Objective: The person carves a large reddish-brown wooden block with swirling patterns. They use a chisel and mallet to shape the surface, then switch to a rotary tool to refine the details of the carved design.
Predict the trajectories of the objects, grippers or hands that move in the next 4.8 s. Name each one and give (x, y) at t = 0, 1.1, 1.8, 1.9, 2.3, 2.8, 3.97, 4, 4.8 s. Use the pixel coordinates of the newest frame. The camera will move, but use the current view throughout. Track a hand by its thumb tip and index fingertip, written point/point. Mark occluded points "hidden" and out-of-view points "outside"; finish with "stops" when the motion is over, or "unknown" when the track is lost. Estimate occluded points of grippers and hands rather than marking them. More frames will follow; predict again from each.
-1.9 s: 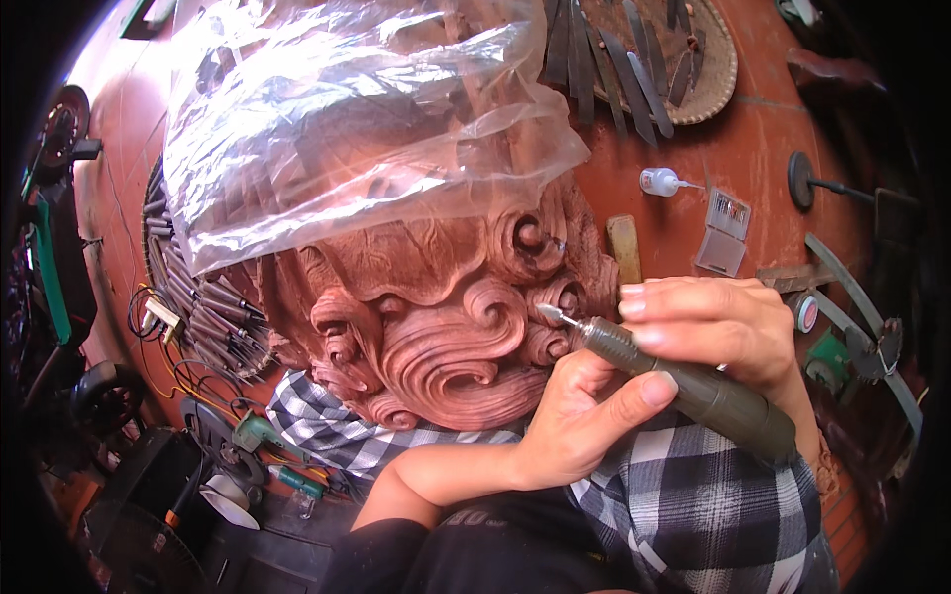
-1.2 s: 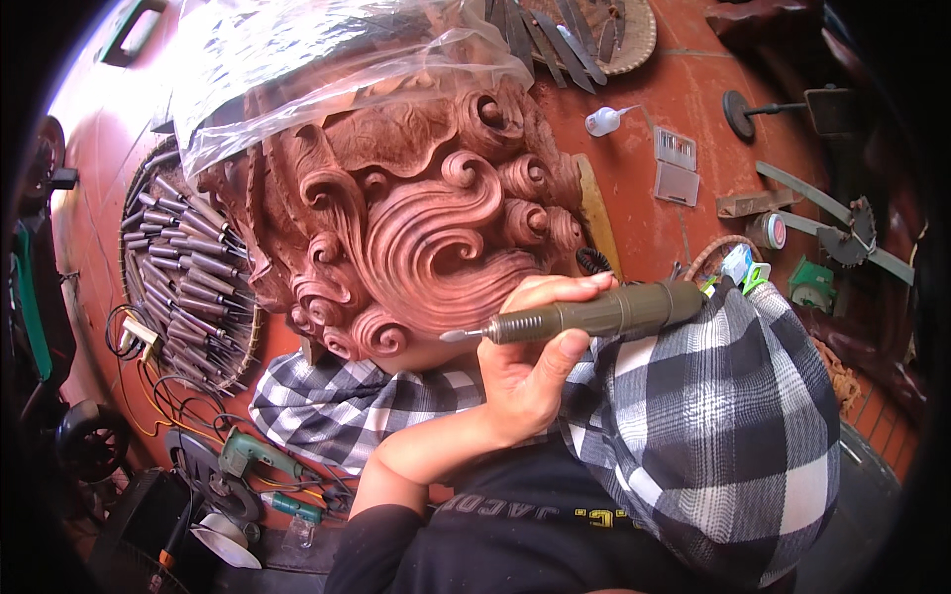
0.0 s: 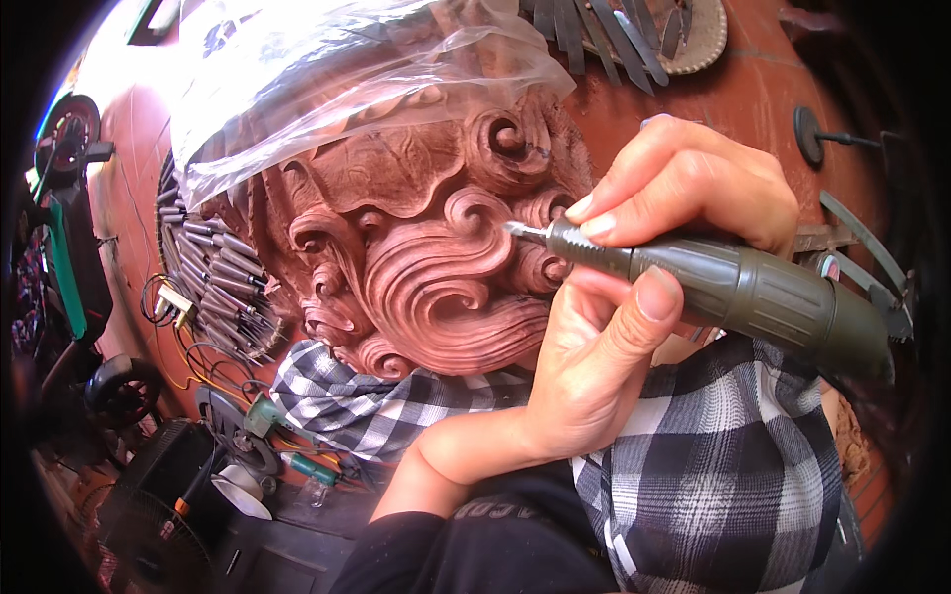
olive-green rotary tool: (716, 287) (653, 300) (627, 338) (626, 342) (625, 349) (650, 317) (670, 284) (672, 282) (651, 293)
left hand: (615, 262)/(674, 223) (541, 255)/(593, 183) (530, 291)/(556, 207) (537, 298)/(555, 204) (531, 307)/(560, 217) (571, 288)/(590, 198) (617, 289)/(627, 219) (621, 286)/(628, 221) (573, 288)/(577, 204)
right hand: (584, 312)/(607, 213) (512, 242)/(541, 211) (517, 269)/(524, 234) (515, 271)/(523, 237) (519, 277)/(511, 231) (517, 248)/(545, 228) (530, 258)/(572, 238) (534, 258)/(574, 239) (511, 237)/(545, 220)

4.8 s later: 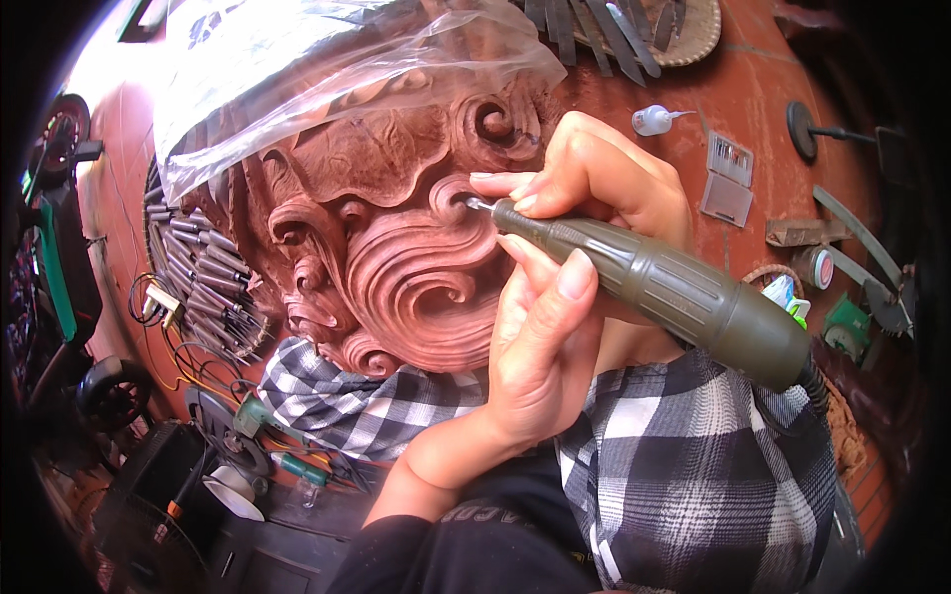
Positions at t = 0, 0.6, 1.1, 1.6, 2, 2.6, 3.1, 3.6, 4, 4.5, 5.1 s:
olive-green rotary tool: (651, 282) (646, 284) (662, 250) (665, 260) (670, 255) (659, 258) (643, 276) (626, 317) (614, 332) (599, 334) (598, 351)
left hand: (570, 275)/(573, 189) (588, 287)/(580, 192) (614, 251)/(627, 207) (614, 255)/(637, 224) (607, 241)/(638, 219) (605, 250)/(638, 218) (584, 263)/(613, 222) (557, 280)/(594, 222) (529, 282)/(576, 217) (516, 283)/(561, 220) (520, 285)/(569, 221)
right hand: (503, 224)/(539, 206) (510, 246)/(536, 227) (538, 227)/(559, 202) (546, 242)/(568, 220) (549, 229)/(566, 204) (536, 227)/(558, 205) (529, 244)/(551, 225) (510, 271)/(534, 242) (493, 265)/(522, 248) (492, 258)/(504, 244) (498, 268)/(514, 259)

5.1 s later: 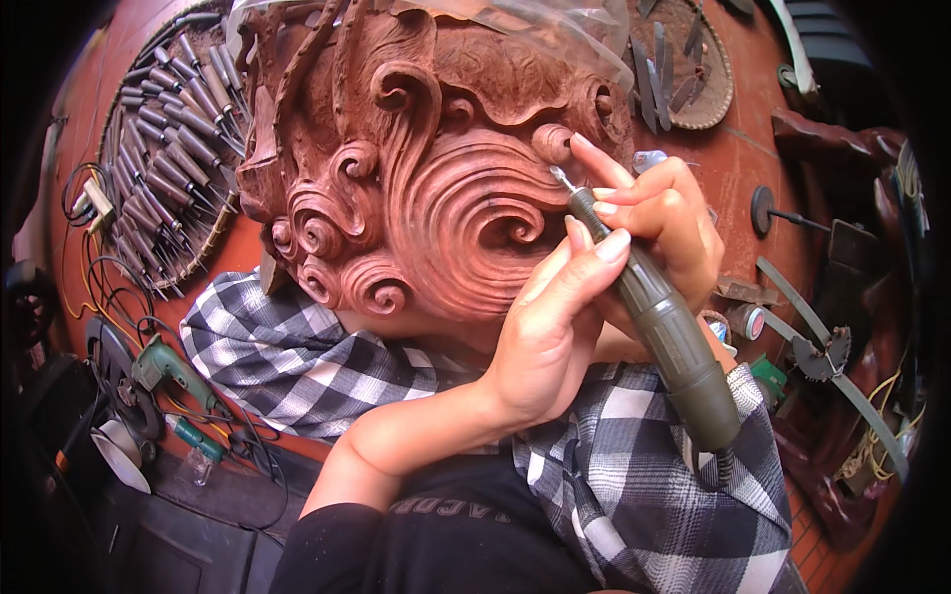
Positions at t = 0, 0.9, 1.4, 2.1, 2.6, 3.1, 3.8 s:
olive-green rotary tool: (654, 309) (622, 320) (619, 303) (624, 302) (681, 309) (439, 449) (466, 352)
left hand: (608, 235)/(636, 202) (560, 231)/(602, 197) unknown
right hand: (572, 221)/(601, 213) (566, 227)/(583, 205) (557, 210)/(577, 186) (548, 220)/(570, 196) (613, 310)/(634, 238) (424, 491)/(427, 470) (401, 427)/(448, 383)

